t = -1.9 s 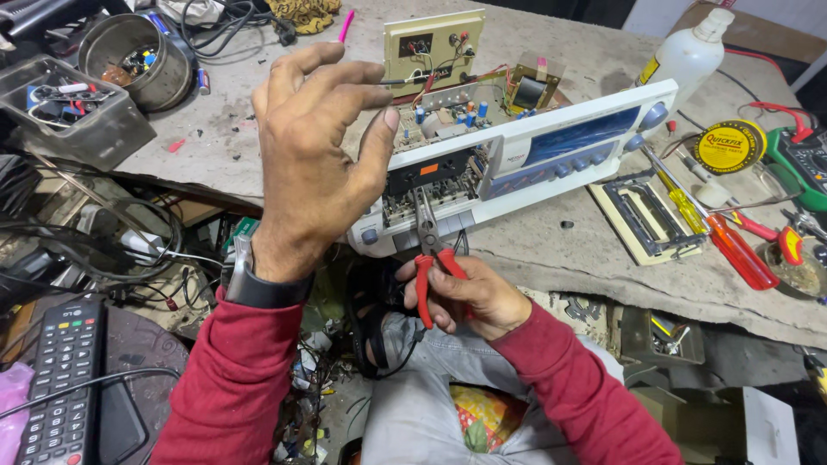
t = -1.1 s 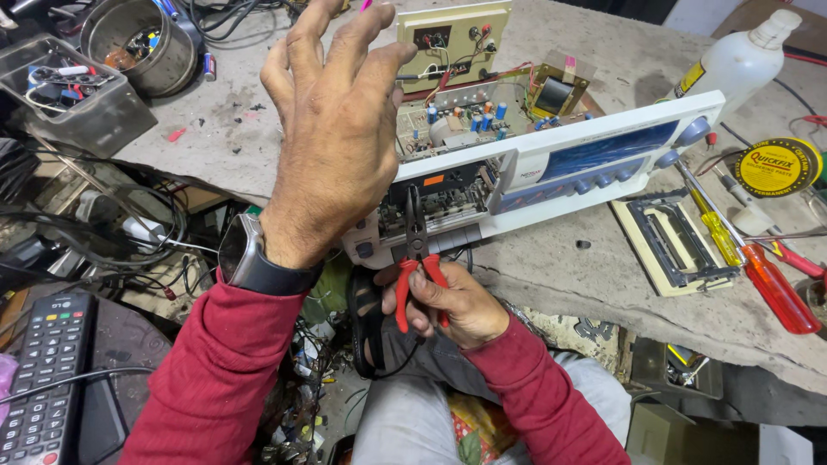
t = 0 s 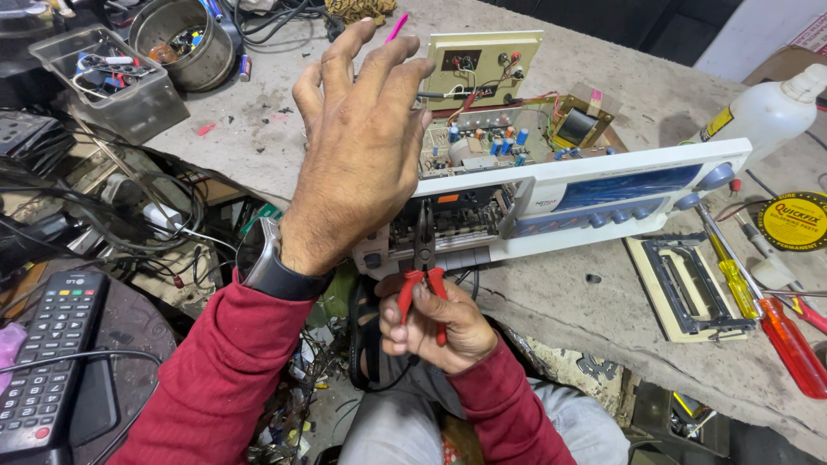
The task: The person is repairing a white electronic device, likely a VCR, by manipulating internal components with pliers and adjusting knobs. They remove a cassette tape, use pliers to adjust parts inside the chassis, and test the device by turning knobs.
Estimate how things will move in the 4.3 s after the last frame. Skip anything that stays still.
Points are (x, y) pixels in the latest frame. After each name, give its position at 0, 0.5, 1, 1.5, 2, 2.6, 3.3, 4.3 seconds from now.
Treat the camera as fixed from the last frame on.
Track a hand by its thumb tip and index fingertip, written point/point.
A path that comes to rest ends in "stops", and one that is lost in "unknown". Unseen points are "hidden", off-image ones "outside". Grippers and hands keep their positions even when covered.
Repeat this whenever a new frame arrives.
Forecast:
red-handled needle-nose pliers: (424, 264) (420, 266) (420, 265) (419, 269) (513, 287) (560, 301) (565, 312) (496, 238)
white cassette deck with open chassis: (536, 200) (536, 200) (536, 200) (536, 200) (536, 200) (540, 193) (546, 205) (504, 195)
left hand: (417, 120)/(427, 63) (425, 123)/(428, 50) (432, 125)/(427, 52) (421, 124)/(415, 48) (411, 102)/(406, 47) (478, 200)/(489, 153) (464, 216)/(490, 170) (432, 242)/(383, 177)
right hand: (427, 291)/(393, 292) (378, 309)/(388, 306) (381, 294)/(393, 302) (395, 304)/(388, 301) (500, 319)/(505, 318) (541, 324)/(552, 313) (549, 340)/(553, 325) (507, 262)/(529, 222)

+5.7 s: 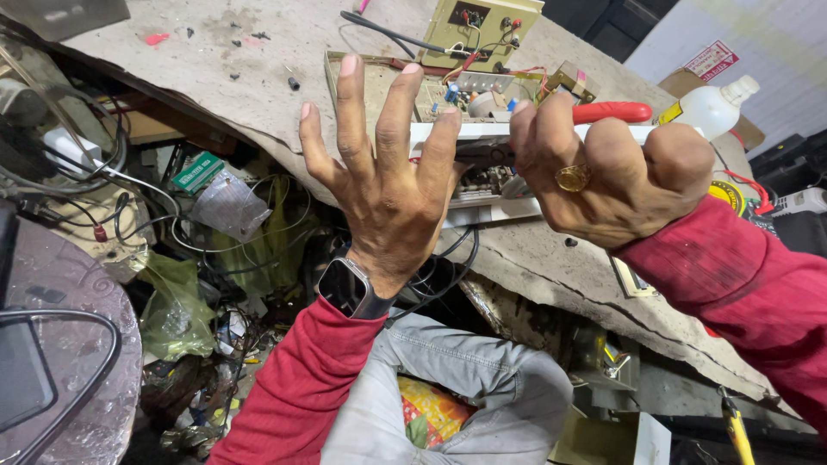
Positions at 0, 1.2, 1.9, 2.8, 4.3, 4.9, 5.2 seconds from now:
red-handled needle-nose pliers: (519, 145) (504, 170) (536, 156) (707, 312) (682, 293) stops
white cassette deck with open chassis: (498, 152) (494, 201) (526, 182) (600, 179) stops
left hand: (439, 136)/(444, 117) (430, 135)/(449, 112) (456, 153)/(451, 109) (481, 206)/(485, 195) (540, 250)/(491, 179) (560, 254)/(516, 170) (562, 260)/(518, 179)
right hand: (559, 124)/(543, 100) (513, 186)/(530, 196) (522, 199)/(532, 190) (645, 307)/(695, 300) (689, 276)/(702, 272) (686, 284)/(700, 275) (676, 273)/(689, 265)

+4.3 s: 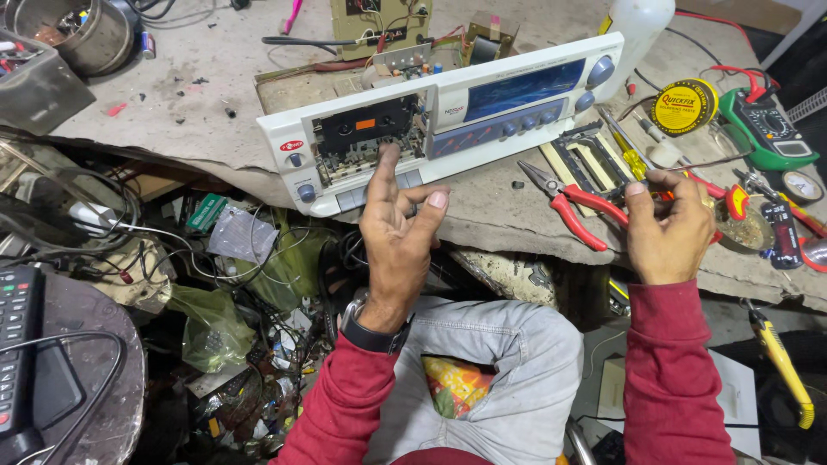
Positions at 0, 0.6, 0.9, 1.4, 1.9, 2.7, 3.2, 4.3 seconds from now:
cassette door cover: (589, 163) (589, 163) (589, 163) (696, 137) (421, 180) (380, 147) stops
left hand: (440, 197)/(394, 147) (448, 195)/(393, 132) (453, 200)/(403, 139) (504, 231)/(499, 187) (383, 187)/(340, 157) (330, 159)/(302, 175) (349, 192)/(317, 122) (345, 198)/(313, 118)
right hand: (637, 190)/(653, 182) (637, 198)/(651, 186) (625, 190)/(642, 179) (705, 172)/(728, 161) (500, 179)/(485, 164) (420, 152)/(444, 151) (415, 144)/(434, 151) (417, 157)/(436, 158)

